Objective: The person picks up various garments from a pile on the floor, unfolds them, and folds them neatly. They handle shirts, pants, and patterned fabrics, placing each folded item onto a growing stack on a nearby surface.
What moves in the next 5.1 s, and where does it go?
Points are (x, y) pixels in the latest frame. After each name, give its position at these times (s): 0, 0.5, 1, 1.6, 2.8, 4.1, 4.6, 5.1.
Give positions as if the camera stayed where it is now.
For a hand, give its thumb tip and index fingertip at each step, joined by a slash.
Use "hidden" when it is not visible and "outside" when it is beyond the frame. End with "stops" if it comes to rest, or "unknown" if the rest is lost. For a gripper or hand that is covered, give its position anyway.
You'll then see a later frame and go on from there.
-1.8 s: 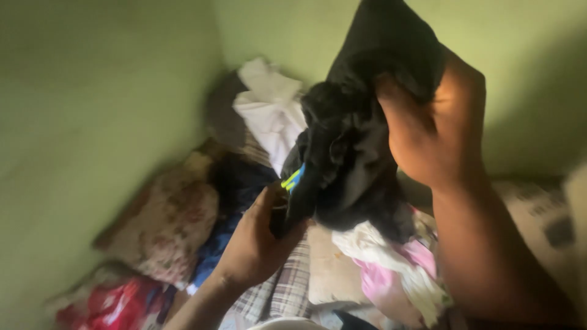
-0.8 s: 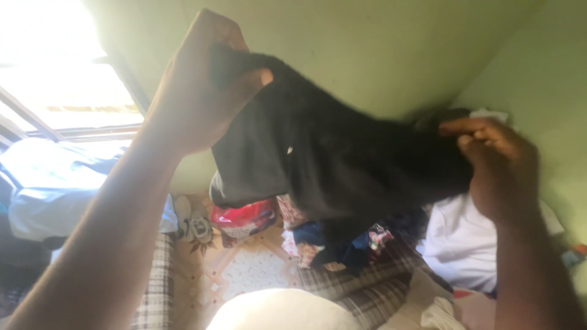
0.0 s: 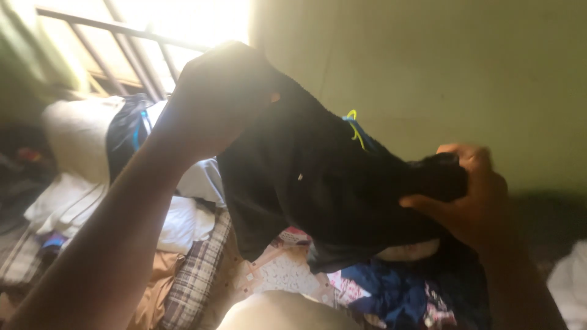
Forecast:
black shorts with neon drawstring: (326, 188) (347, 172) (348, 155) (295, 127) (285, 170) (288, 203) (242, 213) (262, 179)
left hand: (270, 95)/(264, 79) (271, 114)/(269, 95) (212, 98)/(215, 77) (273, 70)/(261, 71) (345, 93)/(329, 20) (260, 187)/(269, 168) (211, 177)/(225, 168) (220, 198)/(237, 198)
right hand: (418, 186)/(448, 152) (452, 130)/(453, 129) (495, 80)/(491, 86) (337, 81)/(336, 86) (359, 150)/(357, 149) (331, 214)/(326, 221) (252, 199)/(248, 190) (252, 146)/(247, 150)

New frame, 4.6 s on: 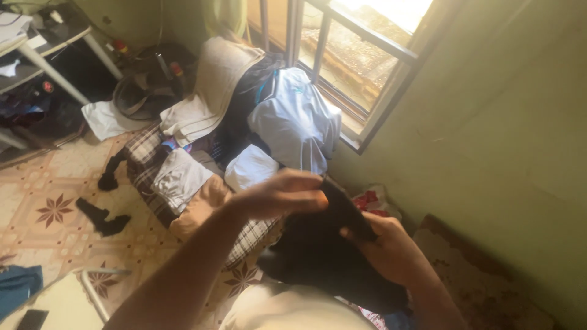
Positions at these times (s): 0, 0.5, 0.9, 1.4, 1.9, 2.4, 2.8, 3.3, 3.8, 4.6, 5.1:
black shorts with neon drawstring: (326, 248) (356, 215) (356, 194) (375, 204) (340, 214) (333, 236) (306, 220) (256, 187) (251, 167) (204, 200) (171, 157)
left hand: (315, 202)/(329, 193) (304, 205)/(318, 210) (308, 193)/(314, 187) (302, 181)/(342, 184) (324, 199)/(357, 202) (323, 219)/(336, 212) (276, 197)/(310, 206) (228, 183)/(254, 181) (206, 180)/(215, 171) (174, 200)/(168, 198) (149, 160)/(138, 165)
right hand: (341, 238)/(339, 223) (369, 189)/(358, 183) (413, 174)/(381, 158) (472, 176)/(438, 170) (353, 229)/(376, 195) (321, 242)/(336, 199) (290, 239)/(309, 188) (269, 194)/(293, 163) (267, 169)/(261, 170) (225, 183)/(237, 184) (196, 139)/(206, 123)

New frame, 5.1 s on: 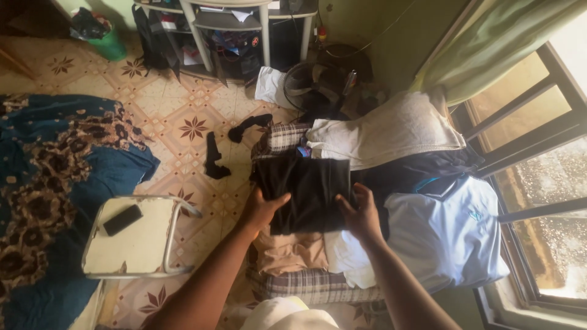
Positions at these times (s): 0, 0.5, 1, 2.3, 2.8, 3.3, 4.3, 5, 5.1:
black shorts with neon drawstring: (303, 194) (282, 191) stops
left hand: (287, 196)/(271, 182) (305, 201)/(293, 182) (368, 257)/(362, 236) outside outside unknown
right hand: (339, 199)/(358, 186) (363, 212)/(365, 204) (444, 315)/(436, 302) outside unknown

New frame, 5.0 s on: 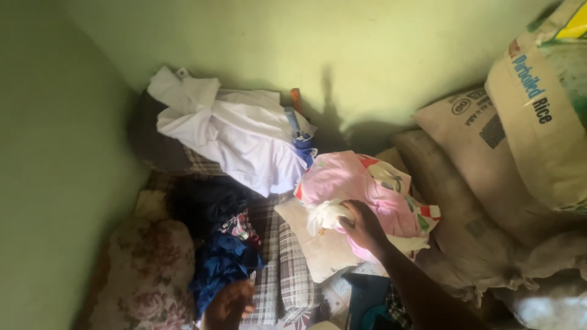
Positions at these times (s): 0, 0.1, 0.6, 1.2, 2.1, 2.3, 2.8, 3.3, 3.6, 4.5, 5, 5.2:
cream ribbed sleeveless top: (330, 216) (325, 219) (205, 299) outside outside outside outside outside outside outside outside outside
left hand: (241, 297)/(245, 285) (240, 294)/(244, 281) outside/(100, 329) outside outside outside unknown
right hand: (338, 220)/(341, 205) (323, 226)/(325, 208) outside outside outside outside outside outside outside outside outside outside

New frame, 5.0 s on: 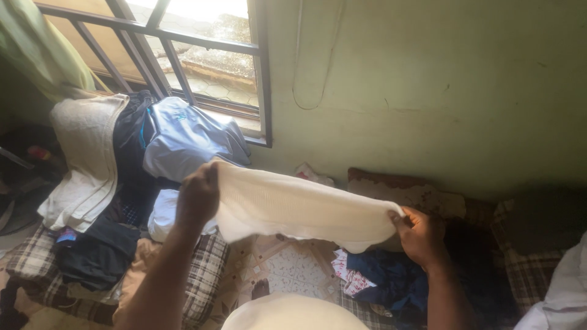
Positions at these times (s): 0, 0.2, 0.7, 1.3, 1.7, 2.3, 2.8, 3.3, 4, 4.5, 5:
cream ribbed sleeveless top: (303, 209) (290, 209) (307, 207) (284, 216) (306, 190) (336, 204) (286, 203) (315, 221) (312, 220) (264, 230) (186, 273)
left hand: (217, 167)/(218, 168) (198, 159)/(204, 171) (177, 159)/(190, 160) (185, 165)/(191, 154) (172, 167)/(180, 157) (328, 145)/(335, 124) (300, 146)/(295, 138) (258, 177)/(306, 191) (254, 167)/(266, 182) (244, 220)/(264, 217) (181, 271)/(185, 273)
right hand: (390, 213)/(388, 210) (402, 206)/(393, 205) (430, 184)/(423, 183) (402, 198)/(396, 187) (454, 177)/(450, 164) (369, 134)/(370, 138) (311, 185)/(312, 157) (342, 167)/(337, 166) (327, 205)/(320, 202) (274, 211)/(263, 214) (279, 227)/(274, 225)

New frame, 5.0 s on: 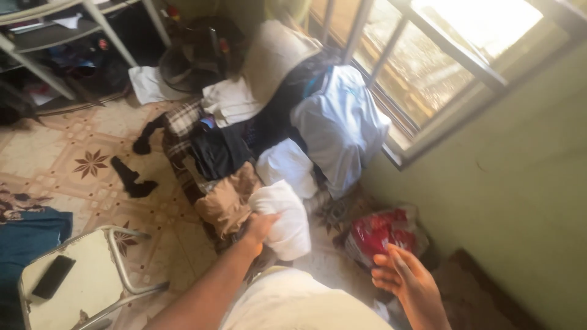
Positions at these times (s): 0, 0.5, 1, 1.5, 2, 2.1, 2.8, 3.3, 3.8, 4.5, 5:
cream ribbed sleeveless top: (283, 218) (242, 129) (221, 107) (221, 141) hidden hidden hidden hidden hidden hidden hidden
left hand: (280, 214)/(279, 215) (230, 129)/(228, 136) (203, 107)/(204, 115) (307, 173)/(308, 176) (391, 229)/(391, 232) (409, 251)/(410, 253) outside outside outside outside outside
right hand: (397, 257)/(386, 248) (392, 250)/(381, 247) (390, 247)/(381, 244) (364, 225)/(360, 221) (414, 266)/(414, 257) (434, 296)/(441, 286) outside outside outside outside outside

